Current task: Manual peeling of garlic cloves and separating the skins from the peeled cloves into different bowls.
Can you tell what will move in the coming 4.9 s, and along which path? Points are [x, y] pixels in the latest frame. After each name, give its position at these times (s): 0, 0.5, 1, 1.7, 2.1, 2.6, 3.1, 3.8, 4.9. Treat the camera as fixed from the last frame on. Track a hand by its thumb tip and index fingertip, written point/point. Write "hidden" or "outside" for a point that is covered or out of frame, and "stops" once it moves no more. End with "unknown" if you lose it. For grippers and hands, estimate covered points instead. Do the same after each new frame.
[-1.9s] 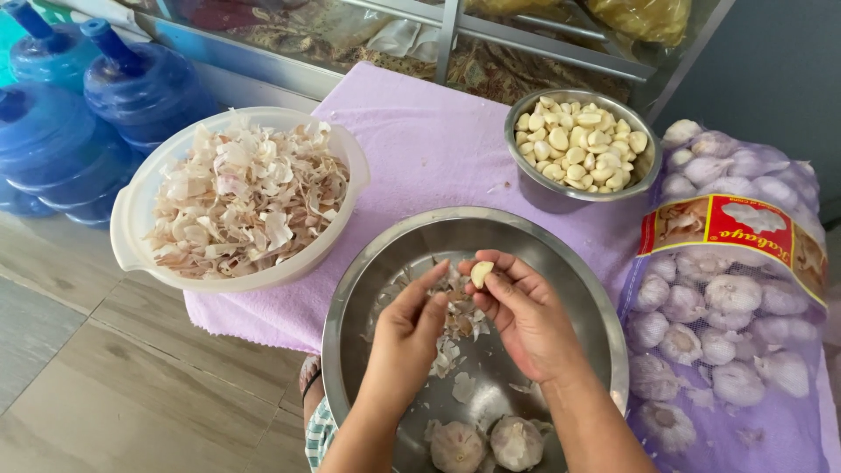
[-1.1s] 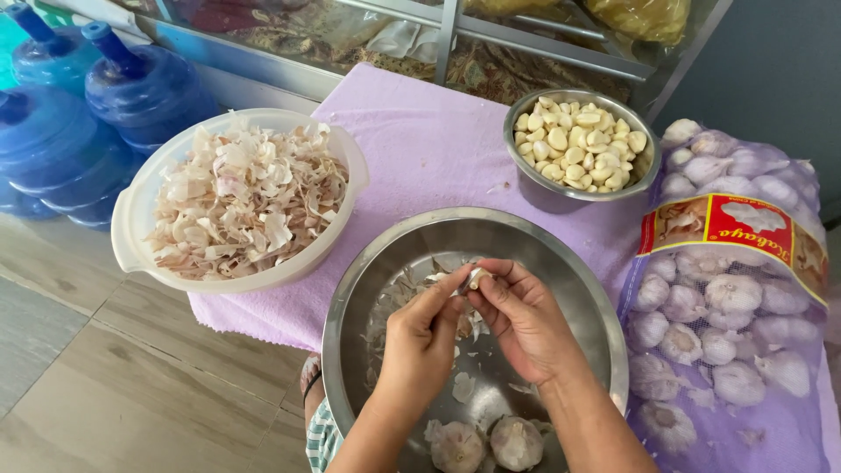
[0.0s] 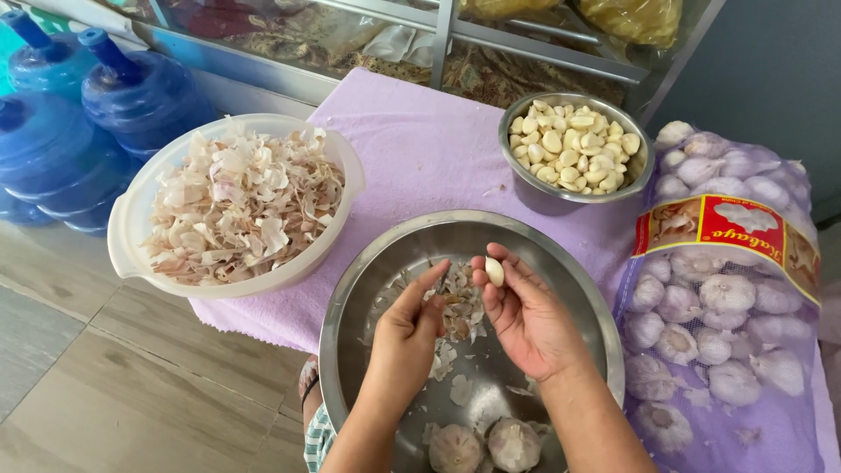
peeled garlic clove: [494, 271] [565, 173] hidden hidden hidden hidden hidden hidden hidden
small knife with dark green handle: [426, 301] [424, 295] [424, 298] [414, 294] [367, 362] [293, 373] [289, 381] [270, 386] [261, 402]
handful of garlic skins: [455, 313] [455, 313] [455, 313] [455, 313] [455, 313] [392, 340] [394, 304] [414, 181] [230, 201]
left hand: [440, 302]/[447, 266] [438, 300]/[433, 256] [445, 303]/[437, 261] [428, 294]/[427, 258] [365, 308]/[362, 267] [292, 386]/[293, 339] [288, 399]/[286, 351] [270, 404]/[267, 359] [262, 421]/[255, 385]
right hand: [504, 265]/[489, 250] [560, 180]/[554, 158] [551, 132]/[549, 115] [602, 112]/[600, 97] [467, 356]/[458, 271] [386, 408]/[361, 327] [382, 318]/[378, 299] [373, 188]/[379, 184] [181, 234]/[174, 187]

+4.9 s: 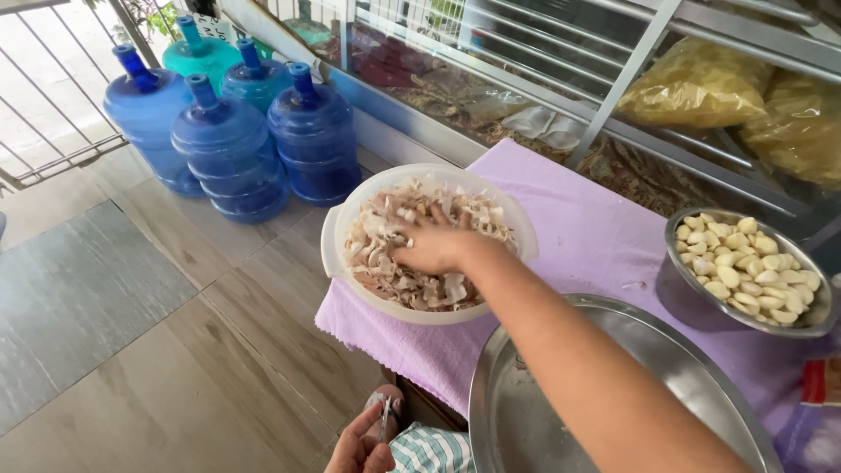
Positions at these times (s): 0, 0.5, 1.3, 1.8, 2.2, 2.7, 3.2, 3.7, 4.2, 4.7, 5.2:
small knife with dark green handle: [384, 426] [464, 409] [615, 384] [622, 386] [616, 384] [639, 390] [613, 416] [588, 442] [563, 466] [548, 447] [584, 417]
whole garlic bulb: outside outside [648, 424] [666, 369] [662, 377] [662, 378] [660, 387] [660, 384] [636, 376] [640, 376] [644, 366]
piece of papery garlic skin: hidden hidden hidden hidden hidden hidden hidden hidden [621, 360] [592, 347] [625, 378]
left hand: [385, 445]/[378, 406] [465, 432]/[462, 381] [619, 393]/[634, 363] [617, 402]/[641, 363] [612, 400]/[631, 360] [632, 399]/[654, 357] [628, 409]/[656, 366] [638, 406]/[654, 363] [607, 372]/[613, 350] [575, 358]/[573, 336] [595, 387]/[604, 352]
right hand: [394, 257]/[387, 214] [495, 249]/[476, 222] [639, 460]/[631, 403] [639, 389]/[663, 340] [647, 398]/[660, 347] [688, 362]/[648, 349] [681, 358]/[636, 366] [680, 349]/[629, 359] [652, 355]/[624, 351] [667, 363]/[646, 351] [665, 359]/[648, 340]

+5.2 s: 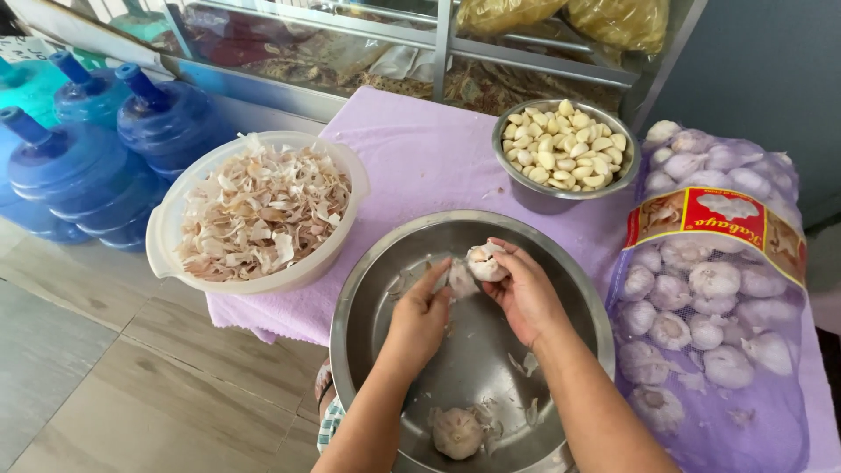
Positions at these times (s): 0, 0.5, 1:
small knife with dark green handle: [440, 323] [464, 288] [460, 289]
piece of papery garlic skin: [461, 279] [473, 305] [473, 305]
left hand: [444, 295]/[449, 262] [458, 306]/[471, 281] [464, 300]/[468, 282]

